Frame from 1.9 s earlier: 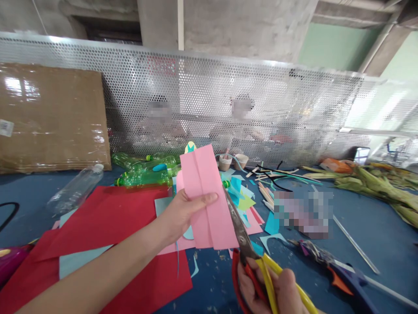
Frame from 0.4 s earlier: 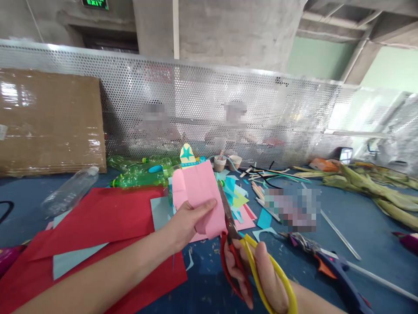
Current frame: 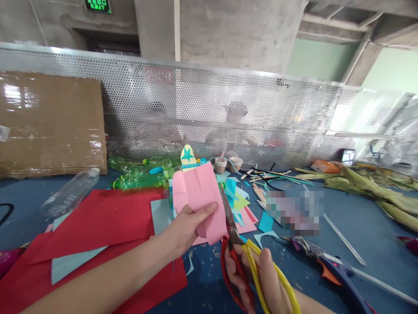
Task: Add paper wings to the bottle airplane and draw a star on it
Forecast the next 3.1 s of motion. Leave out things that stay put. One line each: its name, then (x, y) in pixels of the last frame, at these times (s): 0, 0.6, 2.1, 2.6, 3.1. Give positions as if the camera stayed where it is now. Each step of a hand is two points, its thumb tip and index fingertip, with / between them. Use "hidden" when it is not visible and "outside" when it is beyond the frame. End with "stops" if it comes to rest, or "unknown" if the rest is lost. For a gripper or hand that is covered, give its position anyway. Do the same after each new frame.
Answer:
large pink paper sheet: (204, 201) (206, 200) (210, 206) stops
right hand: (258, 244)/(224, 266) (266, 250)/(236, 268) unknown

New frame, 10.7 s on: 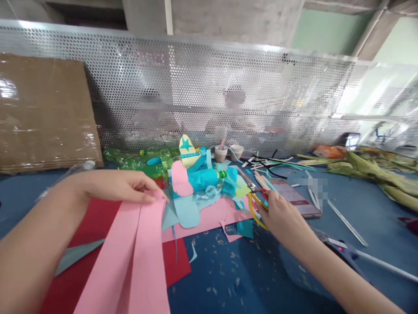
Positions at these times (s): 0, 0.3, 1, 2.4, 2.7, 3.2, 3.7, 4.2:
large pink paper sheet: (116, 262) (117, 259) (139, 239) stops
narrow pink paper strip: (150, 257) (149, 221) (238, 256) (225, 258) (226, 257) (232, 265) (246, 278) (251, 293)
white marker with green end: hidden hidden hidden (275, 197) (273, 196) (269, 194) (266, 192) (256, 227)
left hand: (156, 200)/(157, 198) (152, 189)/(148, 194) (215, 206)/(219, 209) (219, 253)/(230, 263) (244, 257)/(231, 265) (245, 272)/(241, 260) (256, 312)/(255, 276) outside/(264, 296)
right hand: (257, 201)/(261, 199) (255, 203)/(257, 202) (230, 234)/(230, 221) (294, 207)/(296, 208) (332, 251)/(336, 243) (335, 236)/(332, 223) (276, 196)/(267, 192) (245, 212)/(246, 225)

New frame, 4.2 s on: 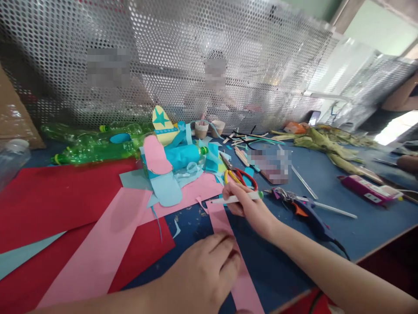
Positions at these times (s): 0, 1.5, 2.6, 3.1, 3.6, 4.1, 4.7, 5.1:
white marker with green end: (238, 198) (236, 198) (234, 200) (233, 198) (236, 196) (244, 195) (254, 184) (244, 178)
left hand: outside/(243, 255) (236, 302)/(245, 252) (242, 300)/(244, 252) (240, 299)/(242, 253) (244, 298)/(244, 249) (244, 303)/(246, 248) (243, 299)/(244, 251) (235, 277)/(243, 249)
right hand: (227, 185)/(227, 197) (218, 194)/(229, 200) (218, 196)/(227, 202) (217, 194)/(227, 199) (222, 191)/(234, 197) (229, 192)/(240, 198) (241, 175)/(247, 185) (237, 177)/(234, 172)

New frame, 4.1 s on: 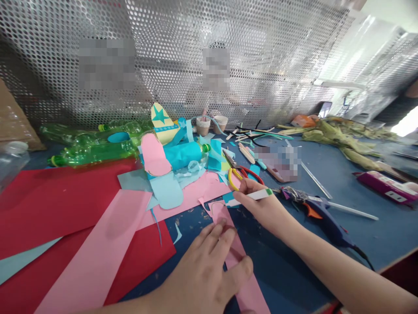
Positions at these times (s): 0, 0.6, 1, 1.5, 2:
narrow pink paper strip: (236, 256) (236, 256) (234, 255) (226, 257) (223, 256)
white marker with green end: (250, 197) (262, 185) (249, 178) (255, 172) hidden
left hand: outside/(253, 256) outside/(251, 259) (241, 287)/(249, 256) (246, 292)/(246, 259) (228, 283)/(232, 246)
right hand: (232, 193)/(245, 199) (246, 175)/(253, 186) (242, 177)/(239, 171) (260, 176)/(251, 168) (242, 181)/(246, 179)

